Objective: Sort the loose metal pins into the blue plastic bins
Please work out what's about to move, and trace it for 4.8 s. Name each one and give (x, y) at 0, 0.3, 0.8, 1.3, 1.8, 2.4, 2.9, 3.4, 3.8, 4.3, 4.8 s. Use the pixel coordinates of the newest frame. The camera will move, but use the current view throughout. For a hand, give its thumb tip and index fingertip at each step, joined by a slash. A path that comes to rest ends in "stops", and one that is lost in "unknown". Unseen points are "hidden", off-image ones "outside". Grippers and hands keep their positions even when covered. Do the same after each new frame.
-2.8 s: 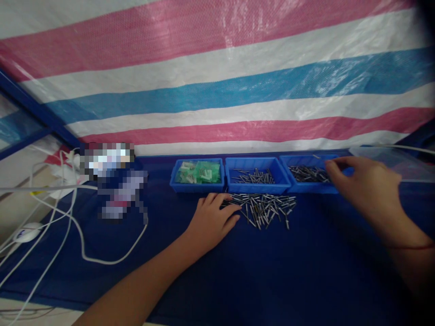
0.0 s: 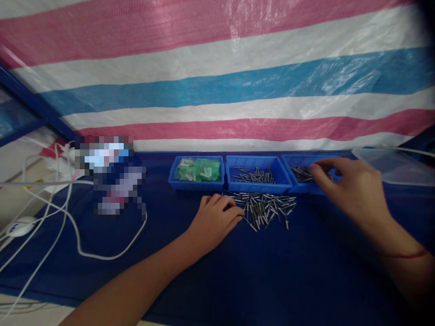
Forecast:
thin metal pin: (250, 225) (250, 225) (250, 223) (253, 213) (251, 210) (258, 208) hidden hidden hidden hidden hidden
left hand: (241, 218)/(243, 216) (242, 219)/(241, 218) (244, 218)/(241, 217) (254, 218)/(252, 218) (251, 214)/(250, 213) (249, 217)/(250, 212) (233, 214)/(230, 199) (230, 215)/(231, 210) (234, 218)/(231, 201) (241, 219)/(242, 198) (243, 221)/(244, 203)
right hand: (316, 168)/(312, 169) (291, 187)/(289, 186) (254, 228)/(254, 228) (257, 221)/(253, 221) (255, 221)/(250, 221) (271, 205)/(271, 209) (317, 169)/(313, 166) (261, 219)/(257, 224) (262, 212)/(257, 211) (259, 214)/(251, 205) (271, 197)/(262, 186)

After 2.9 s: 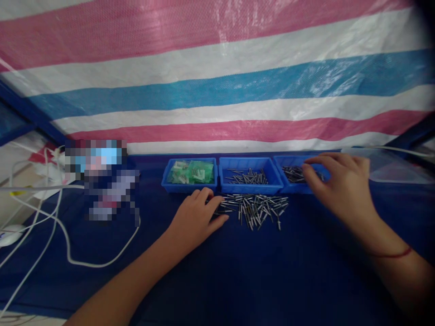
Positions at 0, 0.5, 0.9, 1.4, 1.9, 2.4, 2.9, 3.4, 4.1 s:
left hand: (226, 217)/(224, 202) (223, 218)/(225, 213) (228, 221)/(225, 204) (234, 222)/(235, 201) (236, 224)/(238, 206) (235, 224)/(237, 210) (235, 224)/(239, 213) (234, 223)/(239, 213) (233, 220)/(239, 212)
right hand: (307, 170)/(303, 167) (253, 221)/(250, 227) (255, 215)/(250, 214) (252, 216)/(244, 207) (263, 199)/(254, 188) (266, 195)/(254, 185) (264, 196)/(252, 186) (288, 187)/(286, 176) (297, 194)/(291, 189)

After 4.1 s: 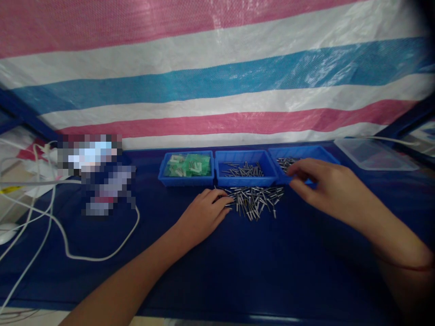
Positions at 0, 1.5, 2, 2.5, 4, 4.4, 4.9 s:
thin metal pin: hidden (248, 207) (246, 206) (239, 203) hidden hidden hidden
left hand: (229, 210)/(235, 203) (248, 218)/(249, 212) (248, 215)/(246, 216) (239, 207)/(235, 209) (236, 218)/(236, 213) (232, 217)/(235, 212) (233, 207)/(241, 201)
right hand: (290, 182)/(285, 178) (249, 206)/(248, 209) (249, 204)/(248, 206) (251, 204)/(247, 205) (265, 204)/(256, 201) (257, 213)/(247, 211) (251, 205)/(245, 204)

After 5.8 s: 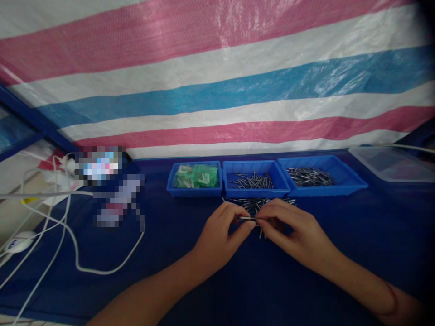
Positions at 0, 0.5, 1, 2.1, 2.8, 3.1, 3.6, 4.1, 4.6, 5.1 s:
thin metal pin: (249, 218) (318, 166) hidden hidden hidden hidden hidden hidden hidden hidden
thin metal pin: hidden hidden hidden (252, 220) (256, 219) (255, 221) (250, 218) (322, 158) hidden hidden
left hand: (252, 225)/(250, 220) (262, 251)/(268, 236) (267, 257)/(268, 245) (248, 223)/(255, 219) (254, 227)/(256, 221) (256, 229)/(256, 227) (251, 223)/(252, 222) (251, 233)/(258, 226) (248, 225)/(248, 224) (247, 219)/(247, 215)
right hand: (263, 221)/(259, 224) (331, 166)/(327, 168) (278, 203)/(276, 202) (258, 226)/(252, 226) (261, 220)/(257, 220) (261, 221)/(262, 224) (263, 222)/(258, 223) (334, 170)/(328, 172) (311, 181)/(309, 182) (254, 230)/(249, 233)

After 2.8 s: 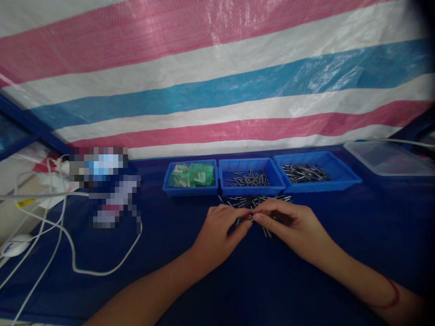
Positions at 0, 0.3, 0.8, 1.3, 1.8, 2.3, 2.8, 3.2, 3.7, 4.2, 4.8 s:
thin metal pin: (251, 216) (250, 219) (245, 216) (315, 155) hidden hidden hidden hidden hidden hidden hidden
thin metal pin: hidden hidden hidden hidden hidden (245, 221) (248, 217) (249, 213) hidden hidden hidden
left hand: (250, 225)/(251, 218) (251, 226)/(251, 224) (246, 221)/(247, 220) (247, 231)/(253, 223) (243, 223)/(243, 222) (242, 217)/(242, 213) (246, 221)/(247, 220) (242, 218)/(242, 216) (241, 228)/(235, 225) (249, 227)/(248, 227) (247, 223)/(247, 222)
right hand: (256, 218)/(252, 218) (256, 218)/(257, 222) (258, 219)/(253, 220) (327, 166)/(322, 168) (304, 177)/(303, 179) (249, 228)/(244, 231) (252, 222)/(246, 221) (262, 214)/(259, 213) (318, 167)/(315, 162) (258, 226)/(252, 221) (254, 227)/(250, 227)

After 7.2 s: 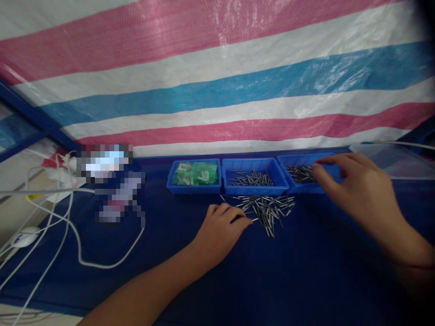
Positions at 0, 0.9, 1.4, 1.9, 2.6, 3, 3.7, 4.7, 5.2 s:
thin metal pin: hidden (252, 214) (252, 220) (257, 204) (320, 174) hidden hidden hidden hidden
left hand: (245, 227)/(251, 225) (247, 218)/(253, 213) (256, 228)/(255, 221) (253, 226)/(251, 210) (253, 245)/(249, 232) (243, 232)/(247, 229) (248, 218)/(257, 214) (256, 227)/(260, 223) (249, 221)/(249, 214)
right hand: (317, 168)/(318, 163) (259, 219)/(253, 221) (260, 223)/(255, 224) (274, 207)/(271, 209) (325, 172)/(332, 175) (294, 183)/(295, 180) (251, 229)/(246, 226) (261, 221)/(259, 223) (270, 216)/(262, 215)

